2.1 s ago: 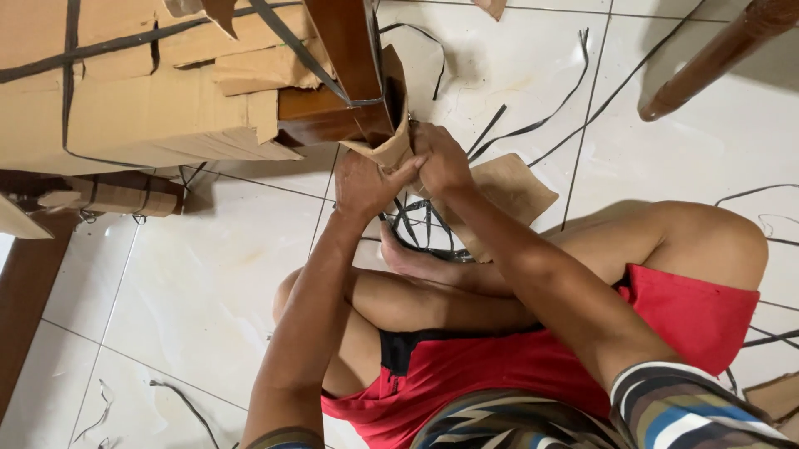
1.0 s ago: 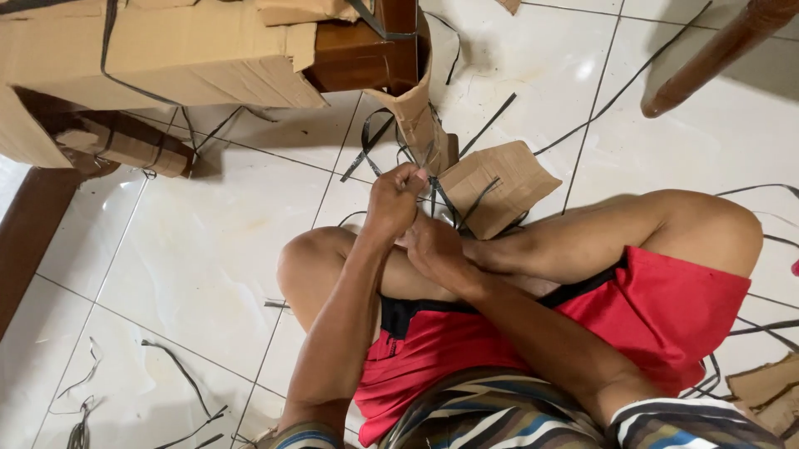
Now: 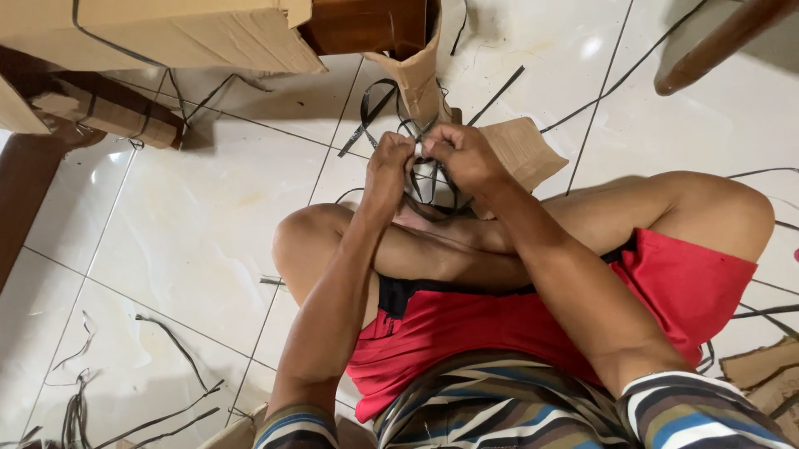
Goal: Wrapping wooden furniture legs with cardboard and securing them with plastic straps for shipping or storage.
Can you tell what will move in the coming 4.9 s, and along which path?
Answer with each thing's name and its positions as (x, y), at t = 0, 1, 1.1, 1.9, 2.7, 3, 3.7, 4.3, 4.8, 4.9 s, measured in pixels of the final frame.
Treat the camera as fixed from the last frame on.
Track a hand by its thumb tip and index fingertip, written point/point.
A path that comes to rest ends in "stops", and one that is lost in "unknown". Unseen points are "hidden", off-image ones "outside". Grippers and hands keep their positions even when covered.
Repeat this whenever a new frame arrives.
short black plastic strap: (417, 147) (421, 154) (421, 153) (417, 134) (423, 135) (409, 120) (416, 127) (416, 127) (415, 143) (416, 144)
left hand: (410, 144)/(414, 155) (422, 144)/(425, 160) (420, 147)/(425, 160) (425, 146)/(426, 135) (379, 94)/(394, 120) (360, 71)/(369, 67) (370, 79)/(374, 98) (405, 116)/(408, 126) (412, 135)/(423, 132) (408, 135)/(419, 138)
right hand: (423, 141)/(424, 151) (431, 166)/(426, 169) (429, 162)/(423, 161) (423, 125)/(421, 129) (467, 117)/(455, 127) (431, 127)/(426, 141) (442, 144)/(434, 156) (433, 161)/(421, 141) (426, 173)/(415, 160) (432, 166)/(424, 161)

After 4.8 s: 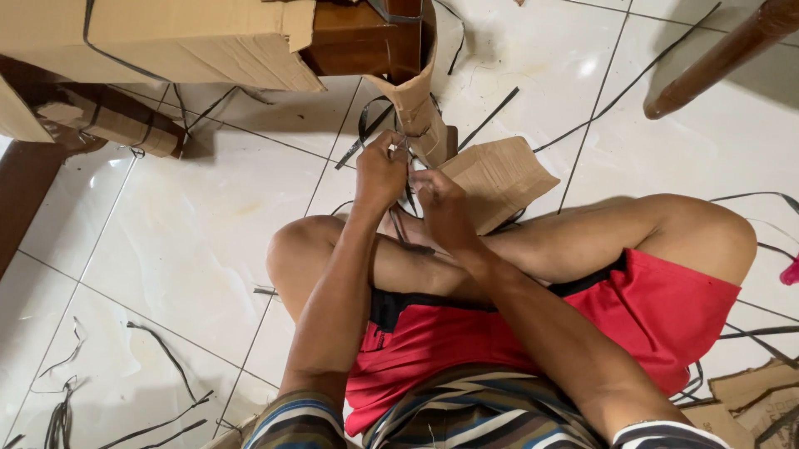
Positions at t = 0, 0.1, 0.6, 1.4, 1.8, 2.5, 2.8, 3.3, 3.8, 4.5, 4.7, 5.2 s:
short black plastic strap: (408, 162) (409, 163) (411, 163) (401, 177) (401, 158) (403, 160) (409, 168) (408, 168) (401, 160) (402, 155) (403, 152) (395, 140)
left hand: (405, 154)/(416, 151) (402, 154)/(412, 156) (407, 157)/(412, 164) (395, 158)/(398, 164) (396, 157)/(395, 155) (390, 159)/(394, 159) (408, 157)/(413, 159) (413, 156)/(413, 163) (398, 154)/(398, 151) (397, 150)/(398, 165) (400, 153)/(402, 166) (391, 142)/(395, 143)
right hand: (418, 191)/(408, 178) (424, 184)/(417, 179) (423, 161)/(417, 157) (401, 198)/(398, 188) (415, 178)/(417, 154) (428, 160)/(413, 169) (408, 188)/(399, 190) (394, 201)/(404, 188) (422, 174)/(408, 159) (414, 158)/(417, 166) (410, 152)/(418, 160) (409, 151)/(397, 140)

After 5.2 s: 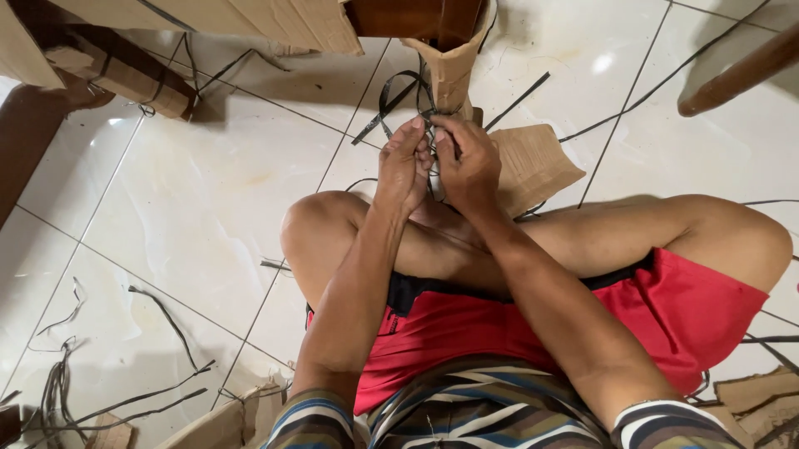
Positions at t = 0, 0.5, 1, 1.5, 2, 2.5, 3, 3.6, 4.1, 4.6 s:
wooden chair wrapped in cardboard: (268, 19) (268, 19) (268, 19) (268, 19) (268, 19) (268, 19) (268, 19) outside outside outside
rolled cardboard sleeve: (449, 79) (449, 79) (449, 79) (449, 79) (449, 79) (449, 79) (449, 79) (449, 79) (421, 146) (333, 157)
short black plastic strap: (429, 118) (441, 118) (448, 111) (469, 111) (492, 102) (339, 145) stops
flat cardboard piece: (533, 166) (533, 166) (533, 166) (533, 166) (533, 166) (544, 156) (592, 136) stops
left hand: (421, 121)/(424, 122) (430, 123)/(430, 127) (392, 99)/(405, 119) (406, 94)/(406, 96) (407, 58)/(406, 52) (347, 82)/(370, 90) (226, 17)/(221, 40) outside/(216, 27) (287, 1)/(214, 25) (250, 70)/(228, 71)
right hand: (442, 131)/(432, 118) (462, 116)/(452, 125) (471, 115)/(462, 129) (488, 137)/(492, 153) (493, 144)/(488, 162) (499, 173)/(506, 158) outside outside (465, 46)/(426, 58) (510, 49)/(463, 55)

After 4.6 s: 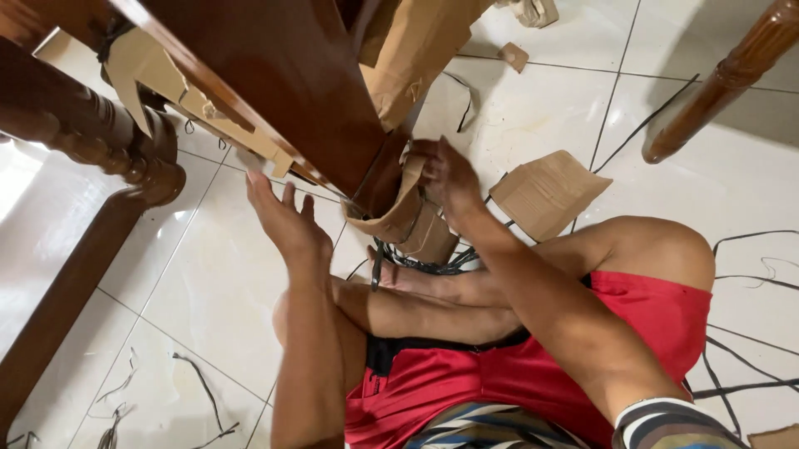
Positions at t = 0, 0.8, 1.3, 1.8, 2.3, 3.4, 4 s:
wooden chair wrapped in cardboard: (306, 81) (310, 63) (308, 77) (332, 80) (340, 76) stops
left hand: (253, 166)/(246, 168) (362, 203)/(327, 188) (251, 210)/(221, 193) (222, 182)/(191, 170) (279, 160)/(210, 175) (257, 166)/(206, 168) (285, 177)/(226, 178)
right hand: (444, 131)/(420, 137) (451, 26)/(426, 28) (419, 77)/(405, 71) (417, 113)/(405, 100) (428, 109)/(413, 99) (436, 110)/(421, 102) (428, 109)/(413, 113)

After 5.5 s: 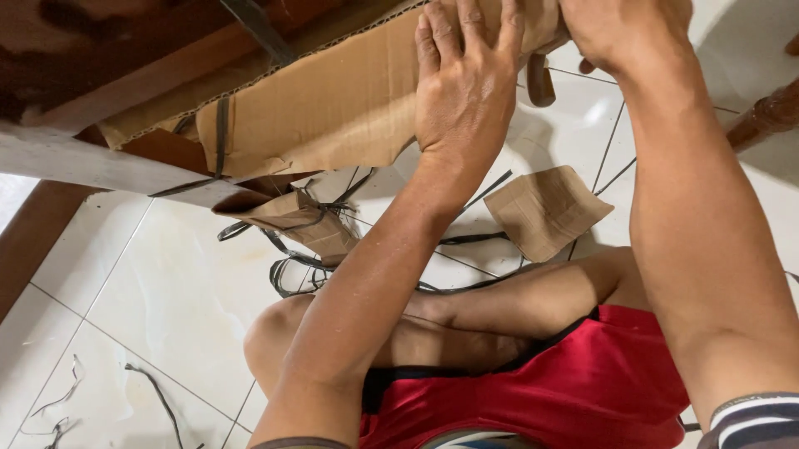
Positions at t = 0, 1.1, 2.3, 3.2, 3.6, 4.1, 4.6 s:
wooden chair wrapped in cardboard: (287, 87) (288, 77) (280, 98) (278, 86) (276, 95) (241, 176) (241, 176)
left hand: (491, 40)/outside (459, 43)/(512, 49) (400, 106)/(422, 106) (383, 116)/(404, 162) (396, 124)/(403, 117) (395, 237)/(397, 236) (404, 299)/(408, 292)
right hand: outside/(537, 10) outside/(526, 38) (501, 13)/(499, 56) outside/(492, 64) (518, 14)/(483, 70) (469, 162)/(461, 180) (431, 306)/(433, 305)

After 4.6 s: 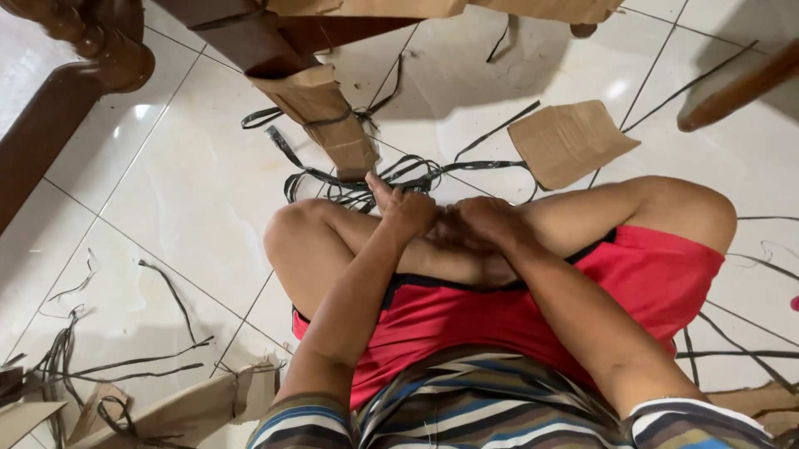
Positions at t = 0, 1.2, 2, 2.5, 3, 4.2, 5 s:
long black plastic strap: (406, 177) (455, 197) (485, 86) (429, 132) (453, 141) (461, 121) (480, 103)
left hand: (424, 214)/(427, 212) (440, 199)/(438, 197) (294, 112)/(291, 128) (410, 144)/(399, 156) (429, 141)/(417, 159) (394, 136)/(394, 155) (357, 125)/(351, 142)
right hand: (452, 219)/(452, 223) (477, 191)/(476, 180) (735, 74)/(696, 75) (470, 137)/(466, 160) (439, 150)/(459, 114) (503, 118)/(525, 69) (616, 81)/(632, 59)

